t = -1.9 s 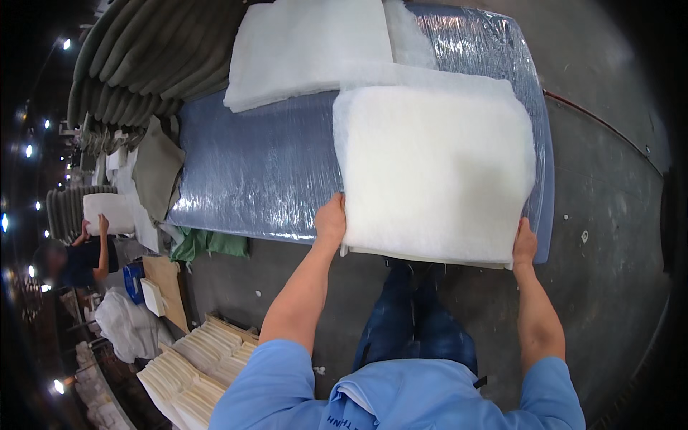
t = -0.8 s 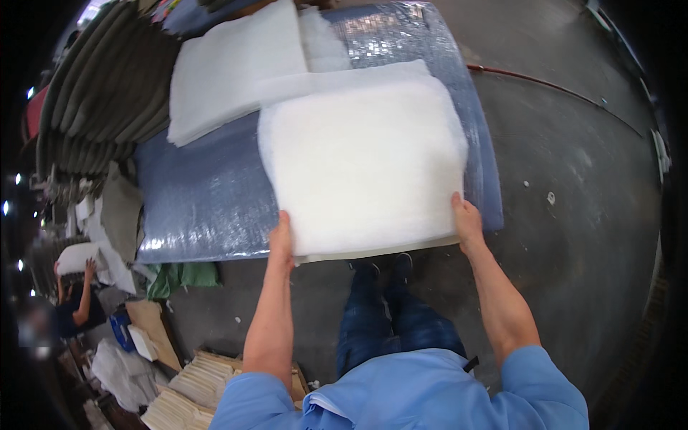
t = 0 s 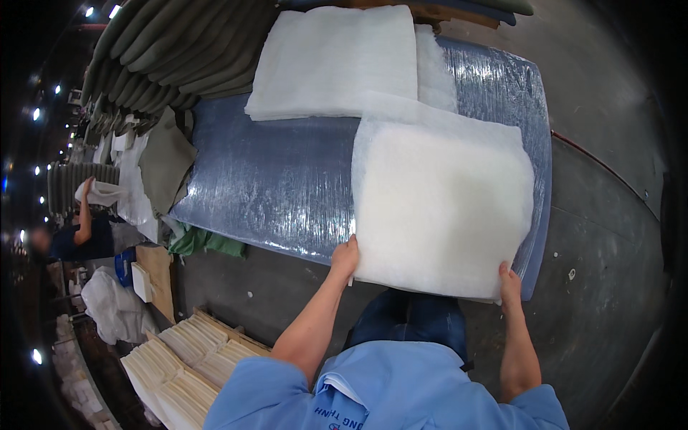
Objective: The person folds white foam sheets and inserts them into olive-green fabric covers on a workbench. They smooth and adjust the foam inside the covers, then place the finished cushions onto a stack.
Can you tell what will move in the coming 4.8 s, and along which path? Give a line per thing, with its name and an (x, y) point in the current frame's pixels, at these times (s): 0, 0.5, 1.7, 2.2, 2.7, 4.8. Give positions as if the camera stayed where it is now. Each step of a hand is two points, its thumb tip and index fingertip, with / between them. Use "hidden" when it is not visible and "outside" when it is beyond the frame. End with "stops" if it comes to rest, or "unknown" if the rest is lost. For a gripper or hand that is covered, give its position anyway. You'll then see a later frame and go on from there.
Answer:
left hand: (350, 234)/(355, 248) (346, 204)/(350, 201) (334, 213)/(331, 208) (365, 199)/(363, 208) (360, 189)/(354, 208) (362, 138)/(366, 155)
right hand: (502, 261)/(497, 266) (524, 243)/(519, 245) (528, 251)/(529, 247) (515, 231)/(511, 241) (514, 219)/(508, 238) (516, 160)/(506, 182)

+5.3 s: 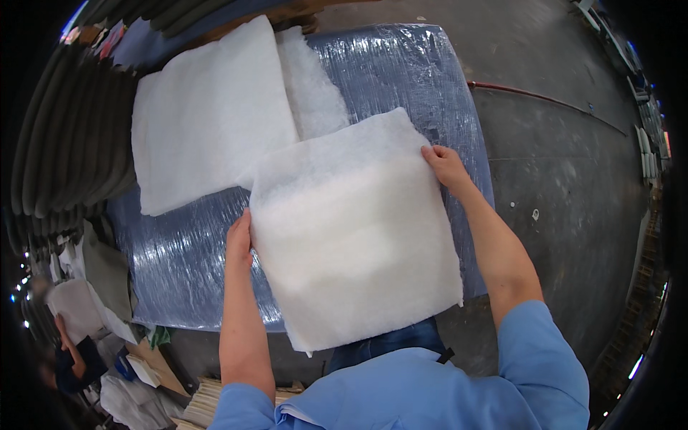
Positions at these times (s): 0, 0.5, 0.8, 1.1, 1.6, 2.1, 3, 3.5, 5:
white foam pad wrapped in batting: (353, 242) (349, 242) (349, 241) (352, 242) (357, 241) (348, 245) (356, 245) (352, 244) (288, 270)
left hand: (246, 208)/(257, 215) (237, 209)/(242, 211) (242, 241)/(247, 239) (256, 228)/(259, 230) (244, 216)/(268, 216) (252, 257)/(269, 259) (289, 310)/(299, 304) (255, 260)/(266, 257) (128, 256)/(151, 228)
right hand: (422, 147)/(421, 159) (430, 144)/(434, 151) (447, 168)/(447, 161) (419, 164)/(420, 170) (426, 146)/(429, 167) (428, 171)/(427, 180) (449, 244)/(443, 246) (429, 177)/(426, 176) (404, 277)/(421, 235)

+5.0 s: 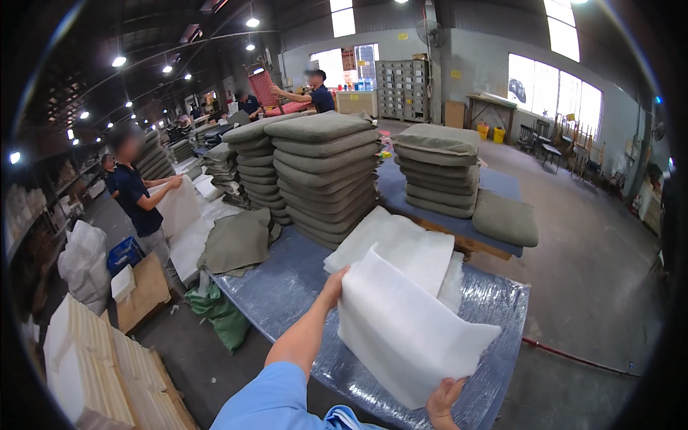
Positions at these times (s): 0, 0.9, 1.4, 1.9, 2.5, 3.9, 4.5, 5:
white foam pad wrapped in batting: (403, 333) (341, 368) (351, 370) (352, 356) (345, 363) (344, 375) (346, 370) (357, 366)
left hand: (348, 260)/(356, 267) (340, 364)/(362, 359) (328, 354)/(312, 338) (338, 346)/(321, 330) (333, 353)/(313, 332) (331, 361)/(294, 339) (314, 332)/(295, 315) (328, 317)/(317, 297)
right hand: (445, 374)/(461, 365) (396, 347)/(386, 341) (352, 332)/(343, 339) (343, 322)/(340, 327) (341, 337)/(336, 343) (339, 343)/(341, 351) (324, 325)/(329, 336) (332, 305)/(333, 318)

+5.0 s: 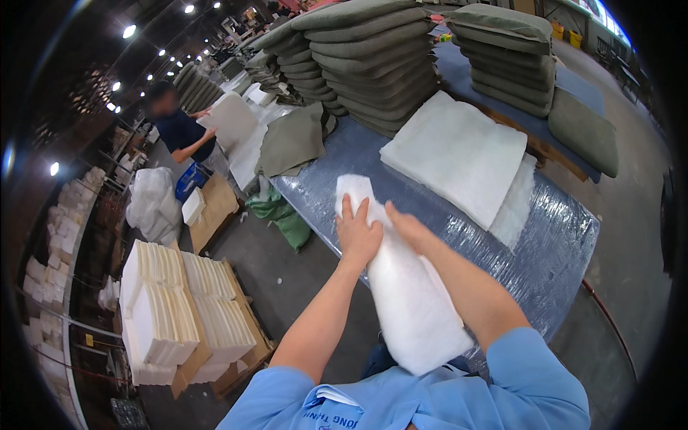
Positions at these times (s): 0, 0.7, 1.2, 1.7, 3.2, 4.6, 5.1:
left hand: (376, 221)/(366, 197) (390, 216)/(374, 192) (376, 255)/(351, 226) (395, 296)/(365, 260) (411, 315)/(378, 277) (428, 305)/(398, 268) (419, 307)/(388, 273)
right hand: (383, 207)/(387, 220) (385, 201)/(393, 213) (390, 222)/(391, 246) (388, 248)/(398, 257) (432, 310)/(439, 309) (441, 317)/(443, 323) (423, 316)/(429, 304)

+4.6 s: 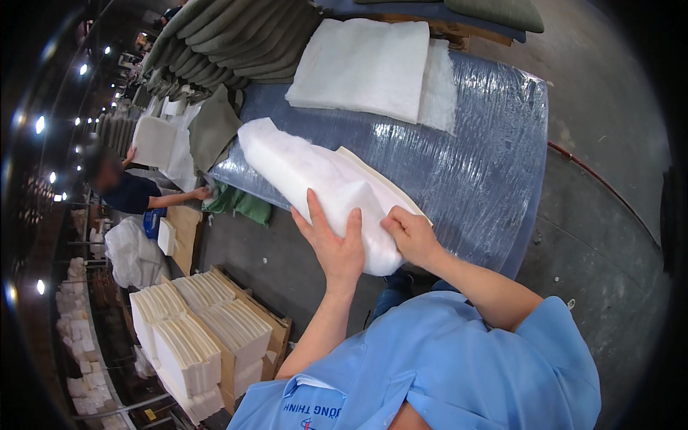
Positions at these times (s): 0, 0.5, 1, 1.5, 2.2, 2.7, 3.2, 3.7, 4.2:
left hand: (357, 215)/(309, 192) (350, 220)/(304, 200) (332, 230)/(300, 212) (331, 230)/(299, 212) (333, 225)/(303, 206) (332, 222)/(305, 203) (313, 192)/(274, 186) (312, 195)/(274, 192) (277, 174)/(258, 184)
right hand: (385, 223)/(393, 229) (363, 229)/(369, 215) (342, 213)/(347, 213) (337, 197)/(347, 205) (329, 184)/(340, 195) (316, 179)/(329, 190) (330, 175)/(341, 182) (303, 173)/(314, 177) (315, 165)/(328, 173)

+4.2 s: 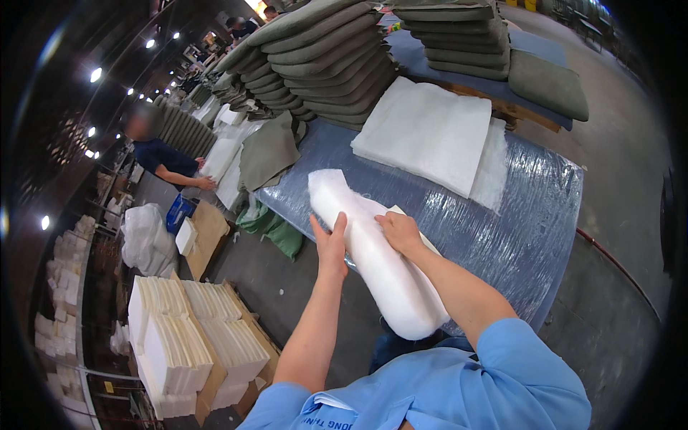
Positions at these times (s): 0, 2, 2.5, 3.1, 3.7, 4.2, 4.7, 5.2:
white foam pad wrapped in batting: (378, 253) (380, 254) (382, 257) (378, 258) (376, 257) (335, 198) (349, 206) (359, 216)
left hand: (345, 216)/(317, 219) (339, 199)/(327, 187) (338, 205)/(326, 191) (332, 205)/(320, 193) (325, 208)/(341, 200) (295, 176)/(301, 156) (342, 205)/(346, 186) (367, 240)/(373, 234)
right hand: (377, 217)/(385, 227) (365, 187)/(369, 196) (370, 201)/(378, 203) (387, 243)/(391, 239) (356, 207)/(362, 208) (349, 175)/(343, 172) (369, 201)/(363, 197) (438, 254)/(440, 252)

